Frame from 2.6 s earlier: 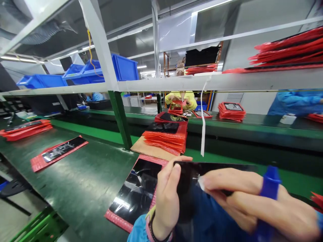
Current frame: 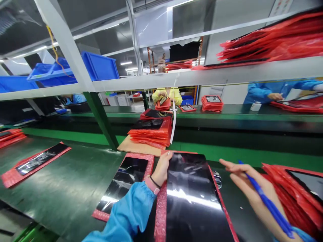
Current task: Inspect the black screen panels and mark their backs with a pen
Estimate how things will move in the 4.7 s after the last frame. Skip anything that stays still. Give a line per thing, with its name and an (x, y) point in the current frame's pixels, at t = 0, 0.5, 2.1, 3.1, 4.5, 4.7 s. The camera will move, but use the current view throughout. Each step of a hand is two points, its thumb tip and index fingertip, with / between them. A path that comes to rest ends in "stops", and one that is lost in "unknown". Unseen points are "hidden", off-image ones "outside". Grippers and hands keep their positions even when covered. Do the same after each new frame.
blue pen: (266, 200) (239, 206) (255, 186) (260, 187) (254, 224) (290, 220)
black screen panel: (194, 200) (194, 200) outside (242, 60) stops
black screen panel: hidden hidden (190, 192) (190, 192) (197, 213) (201, 199)
red bubble-wrap sleeve: (161, 212) (161, 212) outside (203, 65) stops
small white sticker: (159, 158) (168, 160) hidden hidden hidden hidden
left hand: (176, 151)/(177, 155) (164, 160)/(162, 163) (248, 6)/outside (190, 41)/(189, 20) (191, 200)/(192, 186) (191, 185)/(192, 169)
right hand: (229, 173)/(231, 173) (211, 187)/(212, 186) (242, 175)/(235, 172) (248, 172)/(237, 172) (216, 209)/(228, 228) (234, 192)/(238, 205)

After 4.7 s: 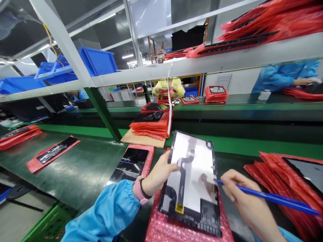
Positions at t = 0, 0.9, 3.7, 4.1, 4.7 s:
blue pen: (267, 197) (239, 159) (228, 164) (236, 164) (237, 168)
black screen panel: (192, 182) (180, 145) (176, 138) (170, 145) (176, 153)
clear protective film: hidden hidden (163, 122) (160, 130) (171, 143)
left hand: (182, 169)/(184, 155) (166, 135)/(162, 125) (141, 128)/(143, 127) (136, 131)/(137, 129) (144, 132)/(148, 136)
right hand: (220, 175)/(224, 186) (203, 141)/(203, 140) (196, 150)/(192, 144) (204, 150)/(196, 150) (202, 150)/(199, 153)

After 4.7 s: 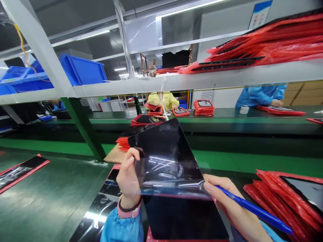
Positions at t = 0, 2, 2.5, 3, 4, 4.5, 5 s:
blue pen: (252, 208) hidden (255, 180) (239, 166) (248, 172) (242, 165) (230, 157)
black screen panel: (172, 182) (201, 197) (203, 187) (206, 185) (199, 195) (202, 194) (204, 195)
clear protective film: (167, 171) (206, 191) (209, 187) (225, 191) (240, 197) (247, 192) (245, 196)
left hand: (132, 157)/(137, 161) (161, 192)/(166, 195) (180, 202)/(148, 162) (184, 207)/(168, 166) (162, 161)/(160, 144) (168, 170)/(161, 144) (166, 184)/(161, 143)

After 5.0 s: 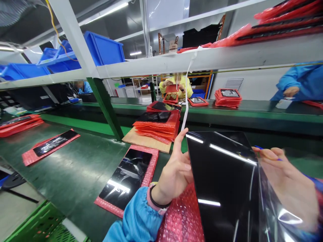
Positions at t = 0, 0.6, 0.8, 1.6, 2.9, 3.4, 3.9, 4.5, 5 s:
blue pen: (270, 154) (283, 170) (274, 174) (248, 185) (235, 221) (234, 220) (292, 232) outside outside
black screen panel: (227, 187) (230, 191) (225, 194) (193, 214) (200, 226) (203, 227) (144, 192) (128, 177) (131, 177)
red bubble-wrap sleeve: (182, 218) (182, 218) (182, 218) (182, 218) (182, 218) outside (172, 212) (141, 194) (143, 210)
clear protective film: (285, 198) (238, 194) (226, 193) hidden hidden hidden hidden hidden hidden
left hand: (192, 168)/(185, 129) (192, 150)/(186, 129) (204, 167)/(186, 134) (185, 177)/(182, 165) (174, 187)/(170, 174) (181, 194)/(175, 178) (137, 169)/(142, 155) (124, 161)/(128, 153) (163, 191)/(167, 177)
right hand: (264, 159)/(274, 156) (243, 153)/(256, 145) (240, 158)/(252, 149) (232, 175)/(228, 173) (211, 205)/(206, 187) (209, 203)/(204, 188) (321, 228)/(255, 189) (223, 220)/(233, 237) (214, 228)/outside

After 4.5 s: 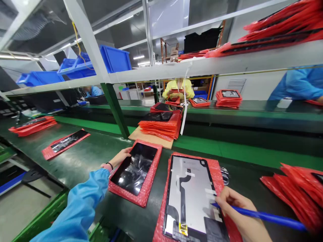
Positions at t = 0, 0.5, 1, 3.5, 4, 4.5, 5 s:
blue pen: (262, 216) (239, 215) (243, 212) hidden (267, 171) (267, 174) (225, 174)
black screen panel: (135, 168) (141, 159) stops
black screen panel: (192, 198) (192, 198) (197, 197) (212, 143) (220, 143) (216, 142) (186, 124)
red bubble-wrap sleeve: (147, 182) (125, 179) stops
clear protective film: hidden hidden hidden (218, 143) (217, 138) (195, 128) (172, 122)
left hand: (132, 155)/(135, 148) (166, 175)/(169, 165) (176, 175)/(174, 166) (216, 181)/(222, 182) (191, 149)/(194, 150) (171, 131)/(171, 129) (152, 128)/(153, 126)
right hand: (213, 193)/(222, 207) (207, 201)/(223, 217) (209, 196)/(223, 212) unknown

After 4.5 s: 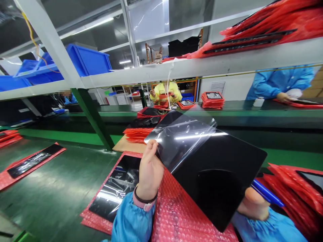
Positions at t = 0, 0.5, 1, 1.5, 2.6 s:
blue pen: (266, 193) (221, 197) (263, 199) (260, 194) (237, 199)
black screen panel: (207, 165) (173, 144) (177, 162) (177, 168) (186, 176)
clear protective film: (182, 138) (155, 132) (162, 142) (169, 150) (195, 193)
left hand: (155, 143)/(155, 141) (132, 141)/(132, 140) (133, 141)/(132, 139) (139, 142)/(139, 145) (151, 160)/(161, 166)
right hand: (244, 184)/(228, 183) (192, 193)/(187, 158) (214, 178)/(209, 166) (218, 174)/(211, 170) (207, 192)/(235, 165)

